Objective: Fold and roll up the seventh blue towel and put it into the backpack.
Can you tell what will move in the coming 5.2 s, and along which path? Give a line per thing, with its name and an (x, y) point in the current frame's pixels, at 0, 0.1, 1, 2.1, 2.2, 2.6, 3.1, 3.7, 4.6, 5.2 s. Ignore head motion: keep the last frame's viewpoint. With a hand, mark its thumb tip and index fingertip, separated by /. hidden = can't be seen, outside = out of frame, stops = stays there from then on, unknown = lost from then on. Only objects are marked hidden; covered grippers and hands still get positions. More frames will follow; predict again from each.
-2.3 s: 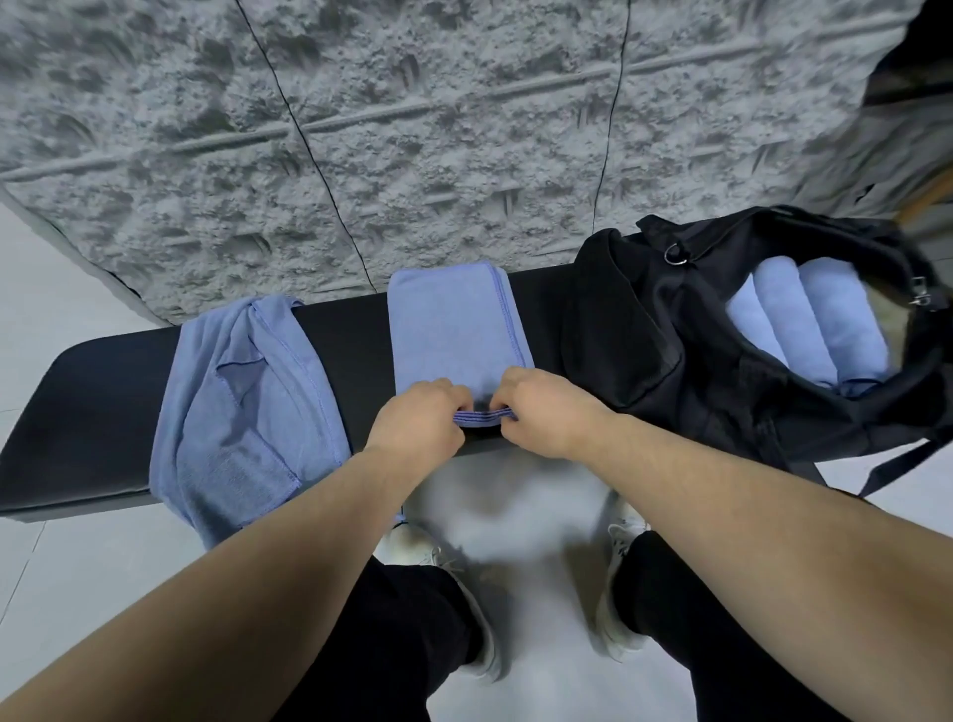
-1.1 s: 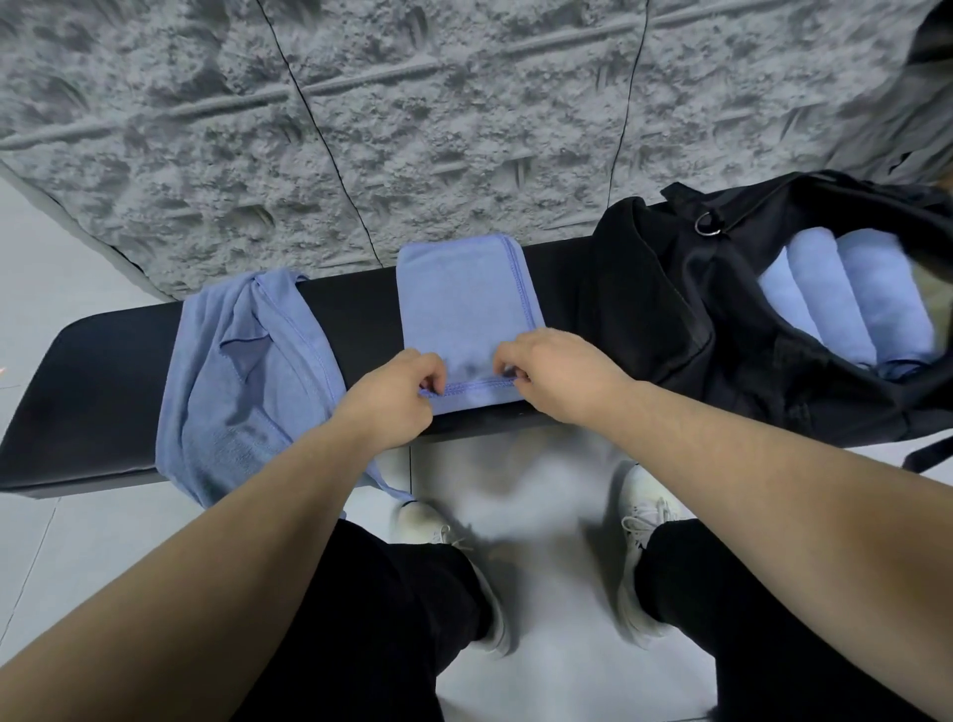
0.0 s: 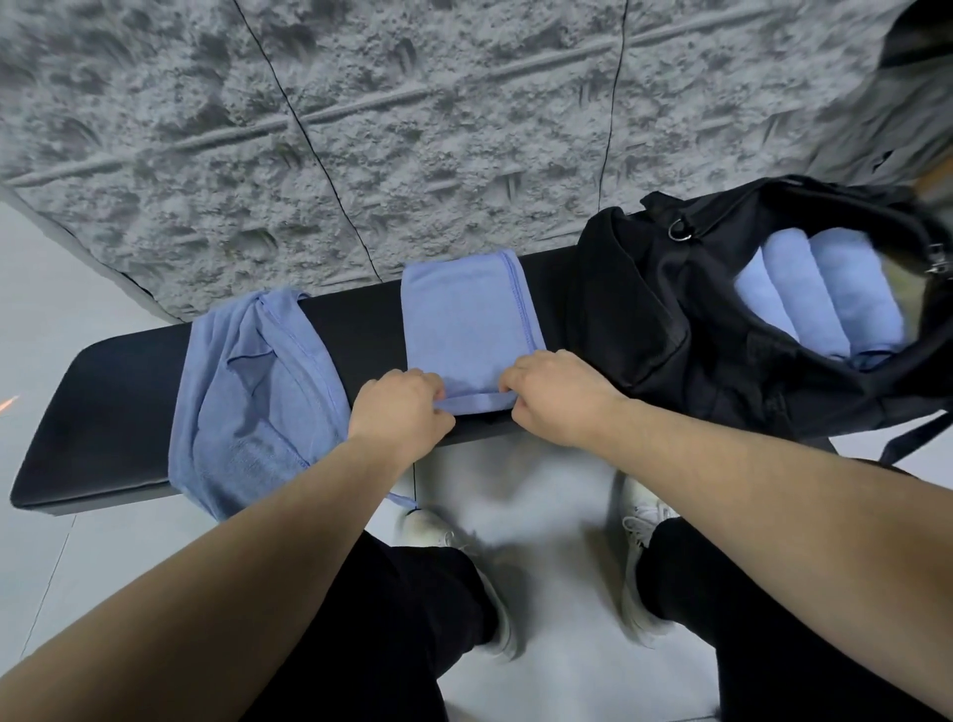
folded blue towel: (471, 330) (471, 335) (472, 330) (482, 339) (486, 344) (486, 339) (485, 338) (489, 342) (494, 353) (495, 350)
left hand: (438, 402)/(434, 394) (441, 399)/(436, 395) (426, 392)/(441, 372) (451, 406)/(449, 393) (452, 409)/(447, 404) (447, 391)/(450, 391) (435, 375)/(448, 368) (450, 395)/(448, 390) (459, 386)/(462, 377) (453, 388)/(465, 377)
right hand: (524, 391)/(507, 387) (525, 394)/(510, 388) (528, 365)/(504, 364) (515, 392)/(519, 389) (516, 396)/(520, 393) (526, 371)/(510, 369) (534, 392)/(517, 387) (521, 386)/(502, 362) (526, 374)/(513, 369) (532, 362)/(512, 364)

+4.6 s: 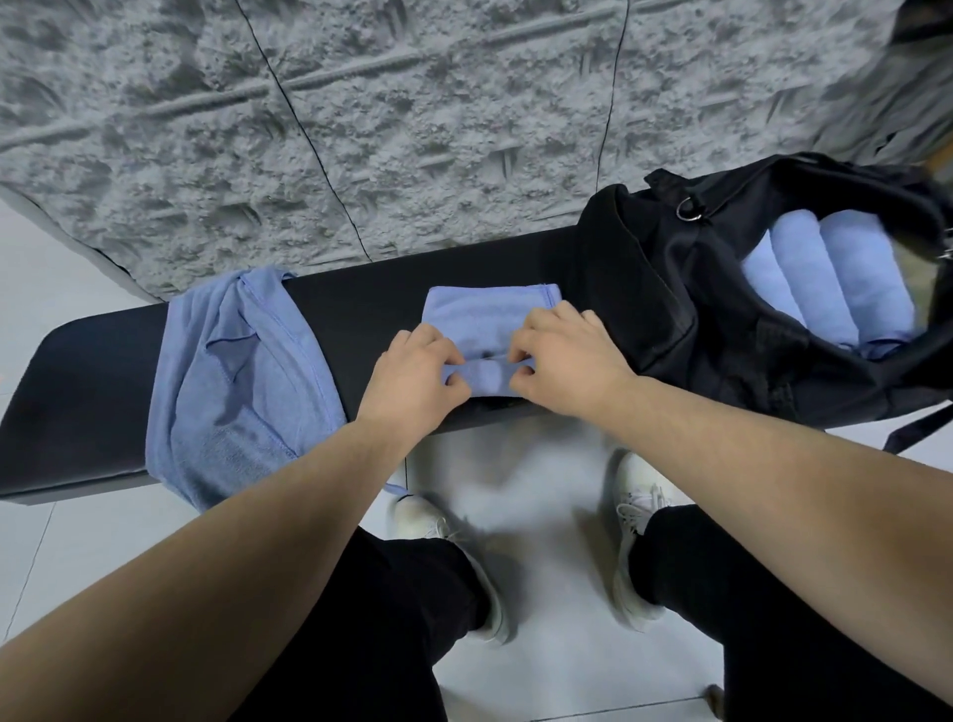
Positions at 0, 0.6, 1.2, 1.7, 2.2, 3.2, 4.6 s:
folded blue towel: (490, 338) (490, 335) (491, 340) (488, 347) (486, 343) (488, 361) (490, 368)
left hand: (453, 372)/(456, 363) (447, 375)/(459, 363) (463, 378)/(464, 354) (463, 376)/(467, 354) (451, 364)/(468, 354) (476, 379)/(472, 368) (471, 388)/(471, 363)
right hand: (524, 360)/(509, 355) (529, 348)/(508, 350) (519, 374)/(509, 358) (520, 366)/(531, 378) (526, 351)/(500, 348) (504, 385)/(509, 364) (512, 386)/(498, 358)

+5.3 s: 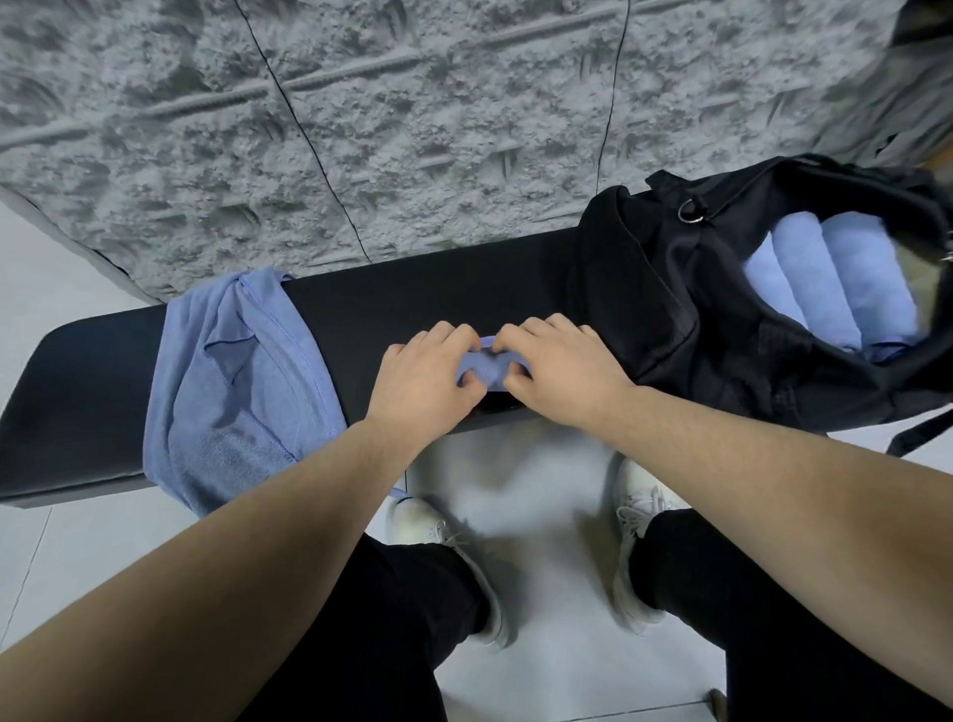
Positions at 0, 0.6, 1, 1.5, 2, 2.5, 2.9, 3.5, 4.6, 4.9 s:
folded blue towel: (490, 365) (492, 370) (490, 377) (489, 368) (491, 370) (534, 366) (567, 365) (748, 313) (814, 266) (758, 228)
black backpack: (765, 299) (765, 299) (765, 299) (765, 299) (765, 299) (765, 299) (765, 299) (765, 299) (730, 313) (742, 306)
left hand: (470, 368)/(469, 351) (465, 390)/(465, 363) (483, 378)/(475, 371) (464, 358)/(462, 354) (455, 382)/(468, 337) (487, 356)/(505, 317) (507, 345)/(531, 296) (670, 269)/(721, 211) (712, 269)/(679, 279) (677, 306)/(649, 300)
right hand: (516, 365)/(496, 347) (517, 387)/(499, 356) (502, 382)/(507, 371) (516, 352)/(508, 348) (513, 386)/(505, 348) (499, 376)/(507, 295) (535, 340)/(530, 284) (739, 230)/(710, 193) (793, 218)/(783, 257) (751, 175)/(754, 189)

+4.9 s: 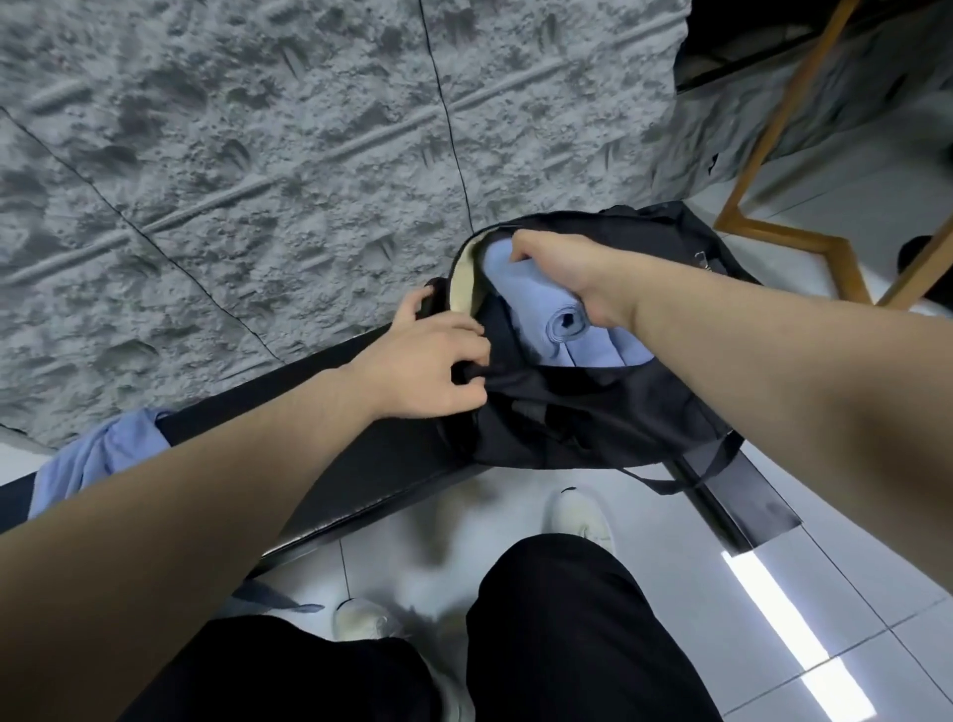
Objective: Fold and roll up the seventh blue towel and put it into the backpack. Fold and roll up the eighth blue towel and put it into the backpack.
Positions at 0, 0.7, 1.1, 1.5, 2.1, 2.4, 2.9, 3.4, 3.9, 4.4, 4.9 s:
folded blue towel: (533, 299) (508, 345) (489, 325) (476, 323) (469, 311) (481, 318) stops
loose blue towel: (97, 459) (97, 459) (97, 459) (97, 459) (97, 459) (97, 459) (97, 459) (97, 459) (110, 558) (90, 571) (189, 517)
left hand: (482, 381)/(472, 375) (469, 373)/(446, 377) (473, 402)/(491, 394) (469, 395)/(486, 351) (485, 392)/(489, 365) (476, 392)/(488, 358) (368, 456)/(391, 409) (220, 532)/(229, 496) (122, 537)/(101, 515) (28, 533)/(20, 547) (184, 456)/(189, 455)
right hand: (514, 257)/(525, 265) (498, 323)/(499, 325) (474, 292)/(485, 257) (469, 309)/(495, 278) (476, 317)/(481, 285) (516, 291)/(507, 306) (372, 360)/(372, 390) (239, 469)/(231, 483) (241, 498)/(224, 511) (213, 498)/(199, 510) (171, 445)/(170, 483)

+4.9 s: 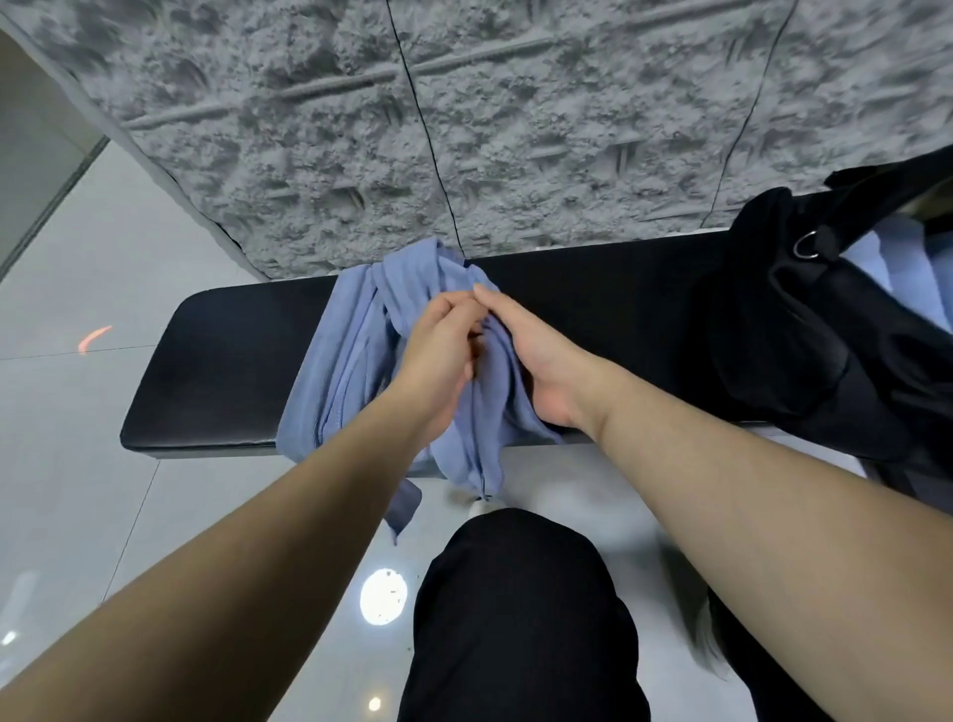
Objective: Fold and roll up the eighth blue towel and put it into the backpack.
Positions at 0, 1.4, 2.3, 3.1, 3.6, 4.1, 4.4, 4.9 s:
loose blue towel: (474, 372) (558, 359) (574, 359) (597, 357) (604, 346) (611, 342) (602, 329) (583, 319)
left hand: (477, 309)/(485, 310) (472, 323)/(446, 293) (471, 288)/(468, 264) (566, 267)/(565, 277) (564, 232)/(537, 256) (629, 264)/(607, 279) (531, 229)/(527, 237) (479, 239)/(457, 232)
right hand: (471, 294)/(448, 332) (542, 345)/(557, 345) (556, 314)/(551, 305) (586, 297)/(587, 305) (629, 258)/(630, 269) (646, 250)/(639, 254) (653, 250)/(633, 250) (659, 211)/(653, 187)

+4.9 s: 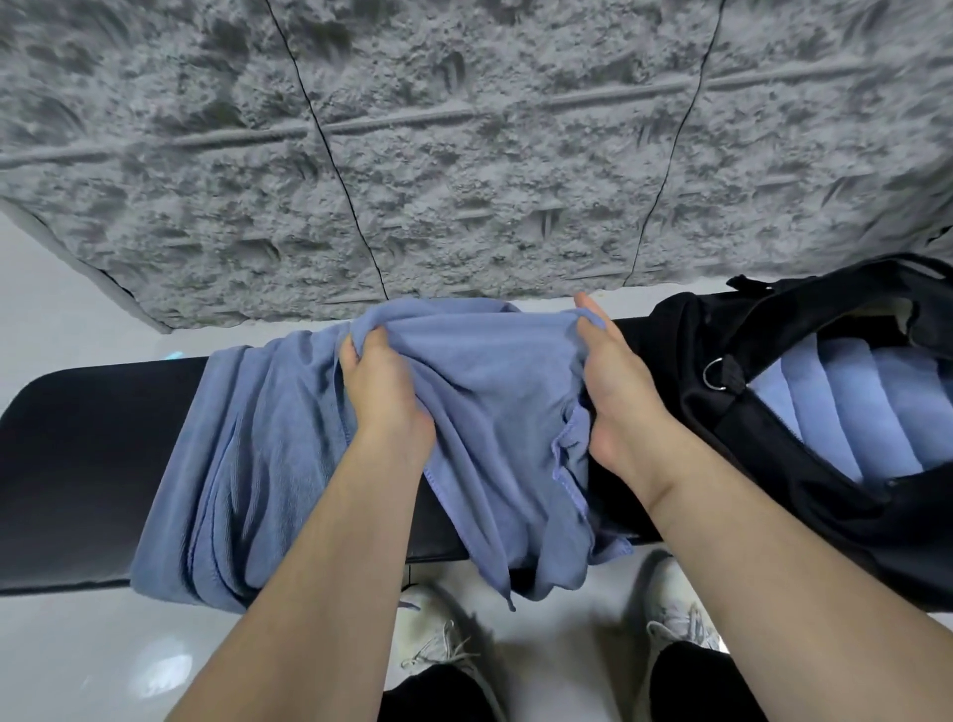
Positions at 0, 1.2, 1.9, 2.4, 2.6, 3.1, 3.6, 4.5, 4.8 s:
loose blue towel: (499, 424) (500, 443) (496, 458) (500, 460) (501, 466) (511, 480) (513, 469) (503, 452) (507, 455)
left hand: (383, 336)/(362, 323) (428, 428)/(448, 403) (402, 434)/(412, 402) (458, 587)/(480, 528) (438, 551)/(465, 535) (441, 495)/(452, 490) (419, 489)/(470, 487) (486, 568)/(473, 510) (458, 506)/(452, 506)
right hand: (572, 317)/(566, 289) (553, 420)/(560, 381) (593, 443)/(569, 407) (565, 559)/(548, 518) (566, 545)/(573, 536) (593, 504)/(565, 488) (562, 504)/(568, 485) (573, 568)/(556, 506) (574, 504)/(582, 503)

